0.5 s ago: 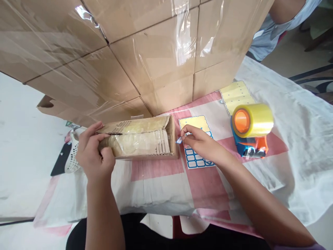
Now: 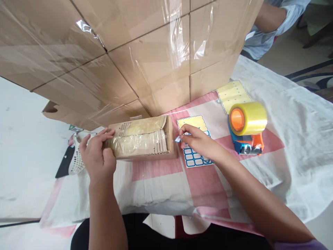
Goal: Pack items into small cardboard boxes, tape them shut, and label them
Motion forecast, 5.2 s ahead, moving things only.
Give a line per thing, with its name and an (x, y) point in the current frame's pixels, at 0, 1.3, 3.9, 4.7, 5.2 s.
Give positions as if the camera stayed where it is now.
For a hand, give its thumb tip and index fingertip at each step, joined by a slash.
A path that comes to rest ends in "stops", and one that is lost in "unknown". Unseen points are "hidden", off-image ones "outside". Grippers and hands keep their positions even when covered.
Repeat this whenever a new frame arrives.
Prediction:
taped cardboard box with worn top: (140, 139) (136, 140) (269, 69) (255, 53) (252, 55)
small blue-edged label sticker: (178, 139) (173, 143) (189, 130) stops
left hand: (107, 149)/(114, 138) (108, 140)/(106, 130) (140, 139)/(144, 138) (141, 138)/(146, 139) (129, 139)/(133, 136)
right hand: (180, 137)/(181, 137) (177, 143)/(178, 142) (274, 83)/(328, 56) (235, 83)/(240, 76) (211, 100)/(217, 111)

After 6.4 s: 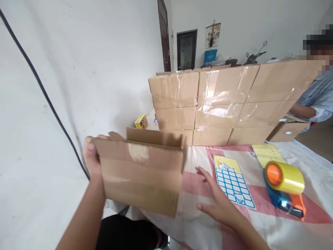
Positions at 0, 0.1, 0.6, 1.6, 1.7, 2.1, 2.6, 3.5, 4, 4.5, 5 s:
plain small cardboard box: (142, 170) (162, 180) (179, 159) (183, 160) (185, 161) (182, 160) (179, 161) (178, 159) (172, 169) (173, 173) (174, 172)
yellow snack box: (141, 122) (141, 122) (141, 122) (141, 122) (141, 122) (142, 123) (143, 124) (189, 147) (185, 157) (189, 159) (181, 161)
left hand: (95, 143)/(97, 147) (113, 148)/(112, 148) (146, 155)/(142, 147) (142, 157)/(141, 147) (142, 154)/(142, 146) unknown
right hand: (197, 203)/(197, 172) (196, 218)/(193, 163) (194, 179)/(214, 147) (198, 180)/(216, 149) (200, 176)/(216, 148) (198, 181)/(213, 149) (197, 184)/(208, 149) (193, 187)/(206, 151) (193, 196)/(201, 153) (193, 203)/(202, 156) (193, 200)/(203, 156)

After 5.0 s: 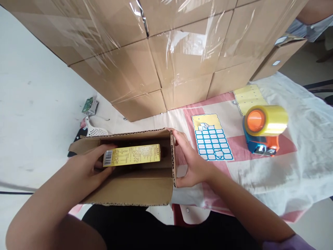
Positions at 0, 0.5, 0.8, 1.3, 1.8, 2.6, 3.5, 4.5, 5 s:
plain small cardboard box: (133, 168) (133, 168) (133, 167) (137, 167) (138, 150) (145, 148) (146, 149) stops
left hand: (113, 163)/(115, 150) (116, 159)/(117, 152) (117, 157)/(116, 152) (123, 162)/(121, 142) (79, 160)/(87, 149) (104, 164)/(111, 151) (137, 162)/(136, 142) (154, 169)/(148, 142) (155, 169)/(148, 142)
right hand: (170, 183)/(173, 130) (171, 178)/(171, 128) (171, 177)/(173, 128) (175, 177)/(176, 126) (175, 171)/(176, 129) (171, 173)/(168, 144) (170, 159)/(163, 141) (171, 153)/(166, 144) (175, 148)/(170, 135)

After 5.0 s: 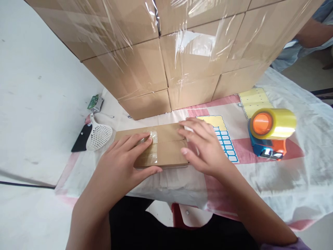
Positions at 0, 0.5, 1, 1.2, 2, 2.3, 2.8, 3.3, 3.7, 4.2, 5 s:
plain small cardboard box: (153, 147) (151, 146) (150, 146) (149, 145) (149, 144) stops
small blue-edged label sticker: (208, 127) (208, 127) (208, 127) (208, 127) (214, 126) (214, 125) (221, 119) (200, 134) (194, 134) (195, 135) (209, 128)
left hand: (160, 167)/(154, 139) (158, 162)/(155, 140) (159, 161)/(157, 139) (160, 161)/(158, 139) (161, 161)/(158, 138) (161, 160)/(159, 138) (163, 159)/(160, 138) (164, 160)/(158, 137) (162, 160)/(157, 137) (164, 159)/(157, 135) (162, 158)/(154, 136)
right hand: (182, 147)/(177, 133) (212, 135)/(226, 126) (210, 137)/(201, 134) (213, 132)/(206, 124) (218, 125)/(208, 119) (222, 124)/(217, 117) (225, 119)/(221, 119) (204, 131)/(204, 129) (199, 131)/(200, 132) (200, 132)/(201, 129) (220, 133)/(214, 128)

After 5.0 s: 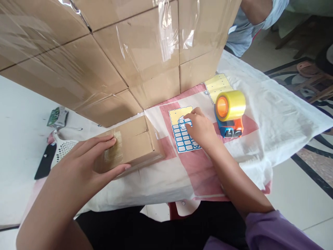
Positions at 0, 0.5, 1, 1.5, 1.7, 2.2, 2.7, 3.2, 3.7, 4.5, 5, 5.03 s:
plain small cardboard box: (121, 148) (121, 145) (116, 156) (112, 159) stops
tape dispenser with yellow roll: (230, 114) (230, 115) (229, 116) (219, 131) (214, 134) (216, 133) (205, 135) (210, 138) (205, 142) (212, 140) (221, 122) (224, 122)
left hand: (125, 162)/(116, 141) (134, 162)/(122, 137) (160, 183)/(131, 156) (217, 163)/(207, 153) (214, 158)/(202, 149) (215, 155)/(205, 143) (206, 157)/(197, 145) (206, 157)/(202, 145) (207, 159)/(199, 144) (217, 169)/(214, 176) (232, 181)/(225, 190) (232, 181)/(225, 191)
right hand: (189, 123)/(184, 119) (229, 104)/(227, 104) (224, 115)/(223, 109) (211, 127)/(210, 124) (206, 129)/(205, 125) (211, 122)/(207, 122) (203, 127)/(200, 125) (212, 118)/(208, 129) (223, 113)/(201, 126) (228, 101)/(222, 124) (246, 91)/(233, 108) (249, 90)/(234, 107)

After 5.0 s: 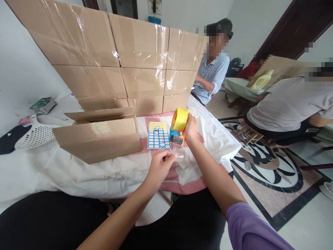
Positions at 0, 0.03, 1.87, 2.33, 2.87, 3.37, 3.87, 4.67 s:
tape dispenser with yellow roll: (178, 126) (180, 126) (178, 125) (167, 141) (156, 154) (156, 154) (155, 153) (176, 131)
left hand: (177, 154)/(174, 162) (177, 154)/(174, 163) (168, 165)/(164, 170) (160, 152)/(148, 128) (161, 163)/(147, 124) (162, 164)/(148, 125) (161, 163)/(148, 127) (166, 156)/(164, 150)
right hand: (189, 112)/(185, 119) (190, 111)/(185, 119) (189, 116)/(183, 118) (173, 130)/(169, 131) (164, 143)/(156, 143) (164, 145)/(155, 147) (161, 145)/(153, 144) (181, 120)/(177, 121)

